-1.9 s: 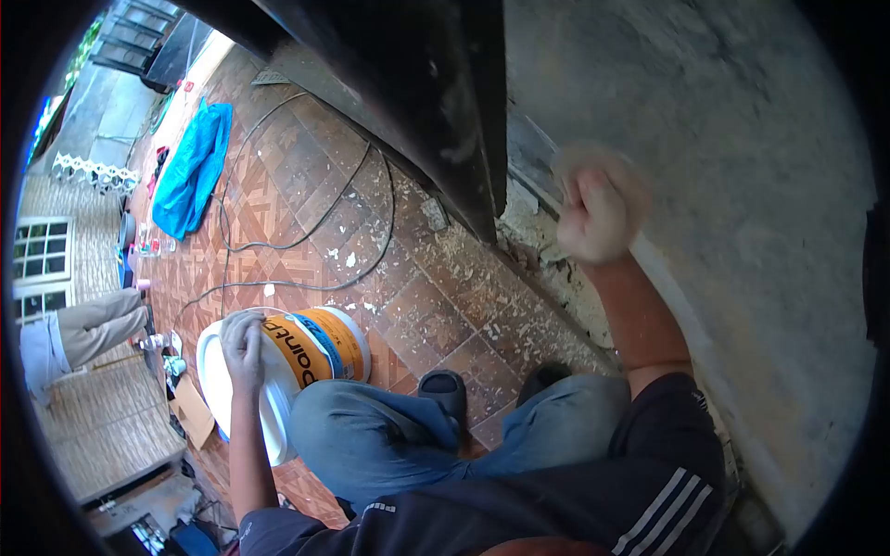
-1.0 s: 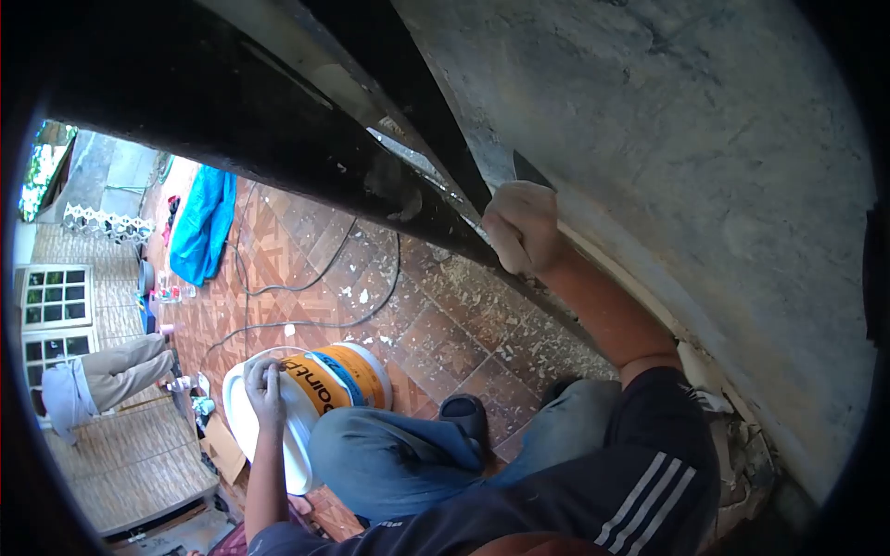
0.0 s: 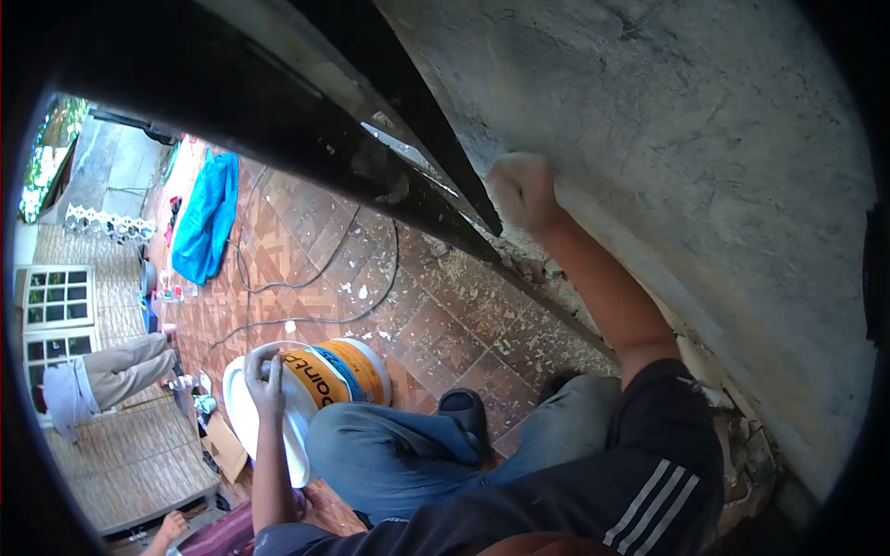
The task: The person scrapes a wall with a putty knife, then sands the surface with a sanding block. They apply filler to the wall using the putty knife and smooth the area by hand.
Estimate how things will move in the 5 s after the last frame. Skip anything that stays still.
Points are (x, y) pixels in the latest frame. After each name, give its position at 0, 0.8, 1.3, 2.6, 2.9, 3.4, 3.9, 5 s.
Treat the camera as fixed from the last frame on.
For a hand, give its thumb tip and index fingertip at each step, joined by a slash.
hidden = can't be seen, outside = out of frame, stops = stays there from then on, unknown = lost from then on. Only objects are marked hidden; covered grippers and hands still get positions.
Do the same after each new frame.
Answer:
putty knife with wooden handle: hidden (501, 154) hidden (547, 215) (546, 247) (553, 240) (558, 235) (531, 289)
left hand: (279, 361)/(278, 356) (277, 357)/(274, 351) (276, 358)/(273, 352) (380, 343)/(377, 324) (500, 376)/(503, 349) (494, 386)/(497, 360) (484, 387)/(486, 361) (486, 383)/(485, 358)
right hand: (483, 193)/(495, 202) (477, 185)/(486, 194) (483, 171)/(488, 178) (494, 264)/(512, 265) (494, 293)/(511, 298) (536, 234)/(549, 240) (515, 258)/(534, 262) (498, 301)/(516, 303)

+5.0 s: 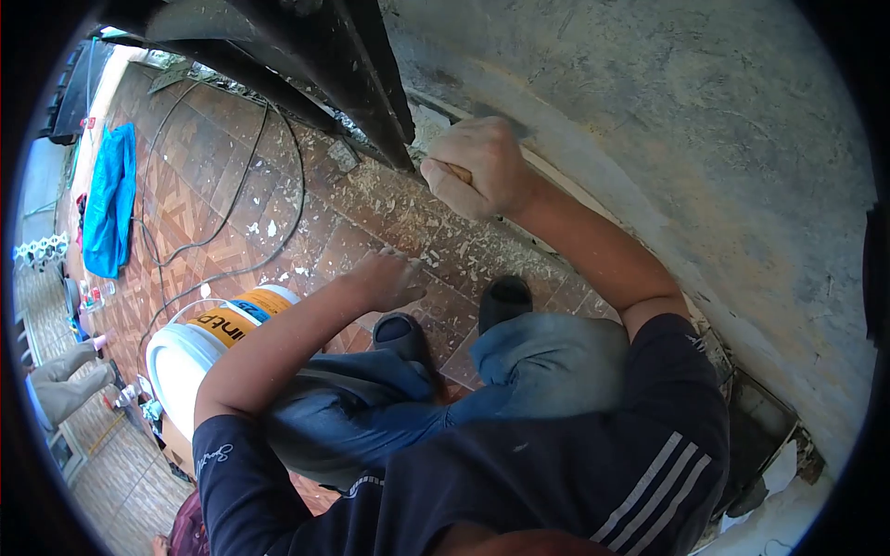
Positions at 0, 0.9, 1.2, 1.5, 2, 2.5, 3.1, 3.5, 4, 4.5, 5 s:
putty knife with wooden handle: (470, 150) (503, 155) (514, 144) (527, 132) hidden hidden (556, 132) (489, 242) (490, 217) (476, 240) (498, 243)
left hand: (422, 296)/(415, 269) (423, 300)/(416, 271) (420, 309)/(414, 279) (420, 302)/(413, 273) (423, 304)/(414, 273) (421, 312)/(412, 286) (424, 300)/(416, 280) (472, 256)/(468, 182) (459, 236)/(450, 226) (454, 213)/(450, 202) (463, 215)/(461, 212)
right hand: (431, 167)/(452, 171) (458, 165)/(480, 171) (506, 116)/(516, 128) (469, 177)/(496, 183) (498, 134)/(517, 145) (509, 124)/(517, 141) (485, 174)/(508, 177) (442, 243)/(485, 249) (487, 182)/(516, 196) (484, 260)/(515, 268) (516, 258)/(538, 264)

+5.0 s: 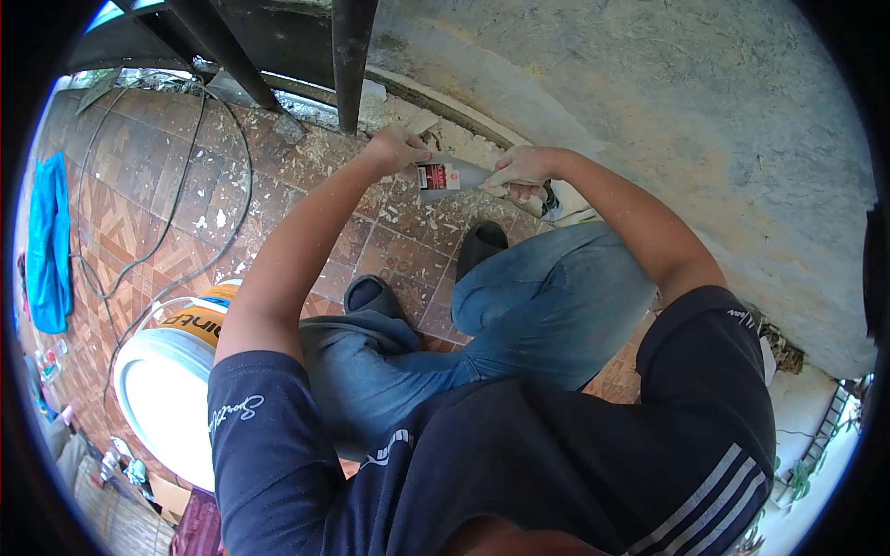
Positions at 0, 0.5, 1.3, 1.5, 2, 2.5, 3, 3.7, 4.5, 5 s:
putty knife with wooden handle: (464, 175) (504, 183) (546, 207) (535, 165) (560, 117) (576, 102) (563, 93) (541, 187) (459, 147) (401, 197)
left hand: (427, 156)/(422, 155) (468, 69)/(426, 36) (510, 97)/(499, 54) (466, 113)/(458, 96) (406, 128)/(395, 121) (395, 131)/(394, 127) (404, 129)/(398, 131) (476, 157)/(483, 121) (440, 154)/(441, 147) (377, 199)/(378, 188)
right hand: (486, 183)/(504, 188) (518, 190)/(538, 192) (563, 221)/(569, 223) (554, 179)/(553, 180) (583, 130)/(585, 123) (594, 115)/(598, 112) (581, 103)/(583, 100) (557, 186)/(558, 180) (554, 179)/(545, 175) (528, 190)/(513, 184)

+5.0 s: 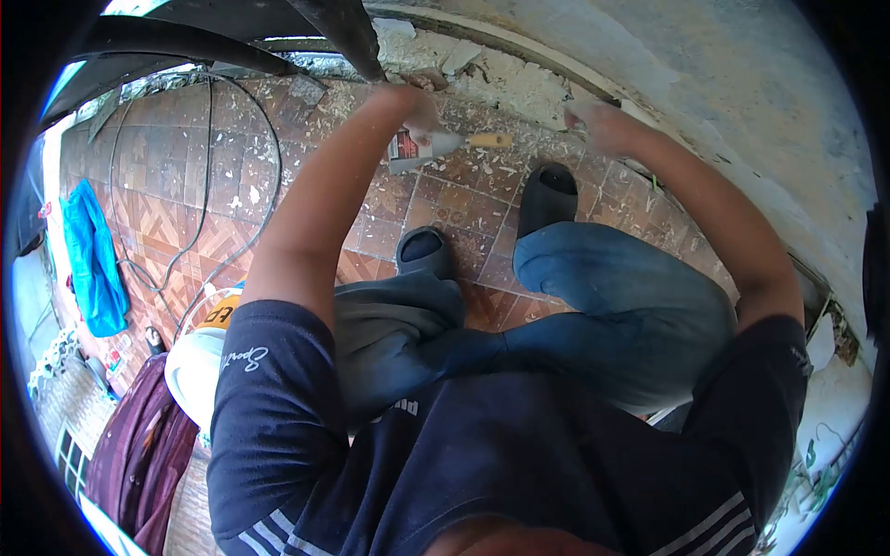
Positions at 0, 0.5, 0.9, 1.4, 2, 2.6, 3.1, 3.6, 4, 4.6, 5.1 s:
putty knife with wooden handle: (445, 143) (467, 180) (461, 174) (477, 167) (494, 138) (512, 158) (527, 174) (449, 129) (453, 129) (413, 186) (443, 181)
worn piece of sandpaper: (426, 79) (472, 70) (465, 52) (526, 80) (619, 187) (572, 144) (609, 209) (633, 152) (605, 201) (541, 172) (592, 206)
left hand: (416, 149)/(417, 135) (442, 180)/(451, 170) (434, 181)/(442, 171) (447, 167)/(448, 160) (466, 134)/(464, 127) (513, 169)/(507, 159) (506, 162)/(505, 150) (411, 134)/(418, 122) (411, 180)/(410, 173) (386, 195)/(390, 189) (421, 181)/(420, 177)
right hand: (593, 130)/(575, 121) (479, 72)/(474, 64) (464, 44)/(469, 44) (516, 70)/(514, 75) (627, 160)/(616, 163) (577, 128)/(568, 130) (603, 197)/(600, 191) (604, 131)/(600, 130) (599, 182)/(603, 181) (541, 157)/(542, 140) (590, 190)/(594, 177)

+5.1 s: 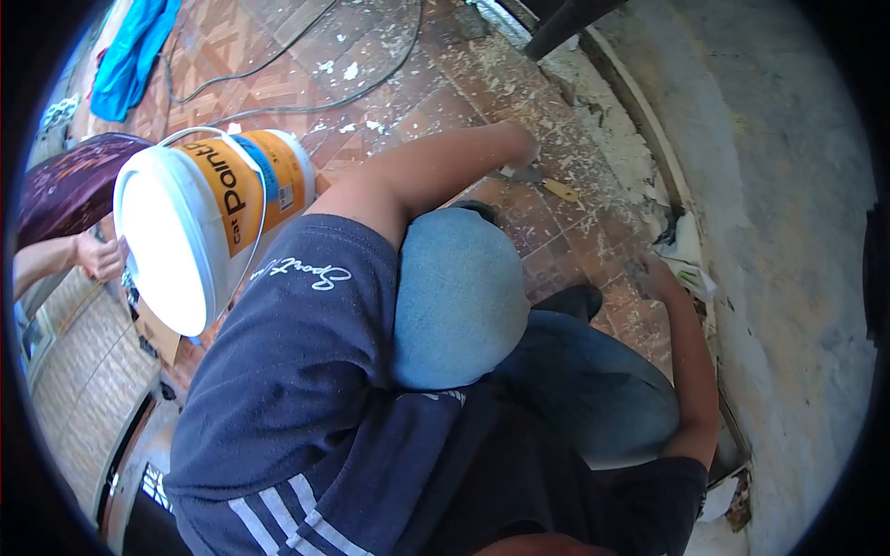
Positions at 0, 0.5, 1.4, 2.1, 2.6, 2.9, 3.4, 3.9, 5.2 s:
worn piece of sandpaper: (641, 275) (672, 117) (729, 84) (727, 48) (715, 27) (707, 15) outside hidden (576, 110)
left hand: (515, 165)/(513, 161) (504, 161)/(512, 145) (468, 151)/(472, 143) (484, 192)/(485, 185) (476, 197)/(474, 191) (471, 180)/(470, 168) (510, 198)/(510, 186) (546, 142)/(547, 121) (573, 119)/(555, 80)
right hand: (635, 262)/(640, 254) (675, 126)/(664, 114) (715, 69)/(716, 63) (731, 76)/(731, 71) (696, 7)/outside (749, 158)/(734, 128) (709, 25)/(703, 15) (715, 212)/(714, 204) (564, 84)/(562, 65)

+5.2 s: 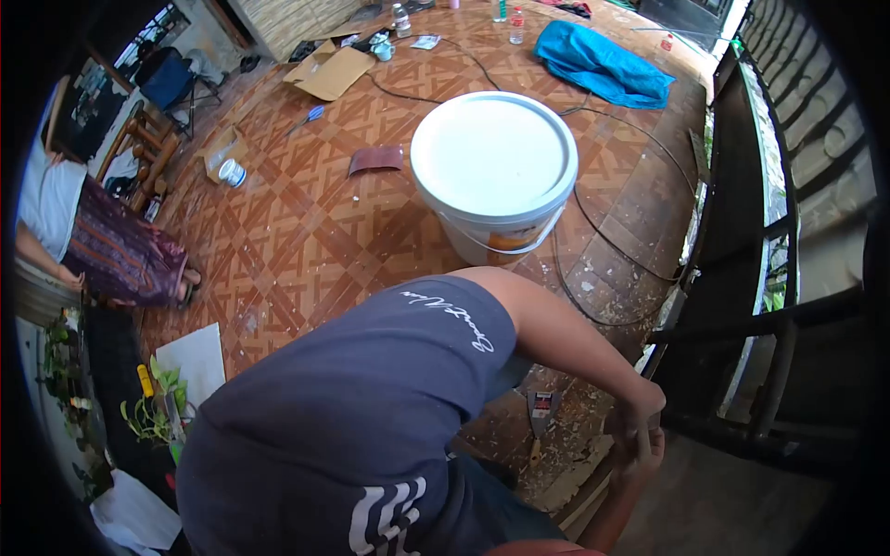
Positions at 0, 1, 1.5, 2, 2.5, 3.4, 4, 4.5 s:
worn piece of sandpaper: (629, 438) (643, 420) (633, 445) (632, 444) (615, 514) outside outside outside
left hand: (622, 439)/(633, 422) (649, 414)/(651, 410) (625, 447)/(631, 433) (615, 438)/(620, 437) (615, 417)/(612, 419) (586, 489)/(584, 485) (582, 487)/(582, 481) (576, 485)/(579, 478)
right hand: (645, 427)/(650, 423) (660, 436)/(651, 430) (644, 446)/(637, 449) (617, 456)/(612, 458) (625, 508)/(627, 499) outside outside outside

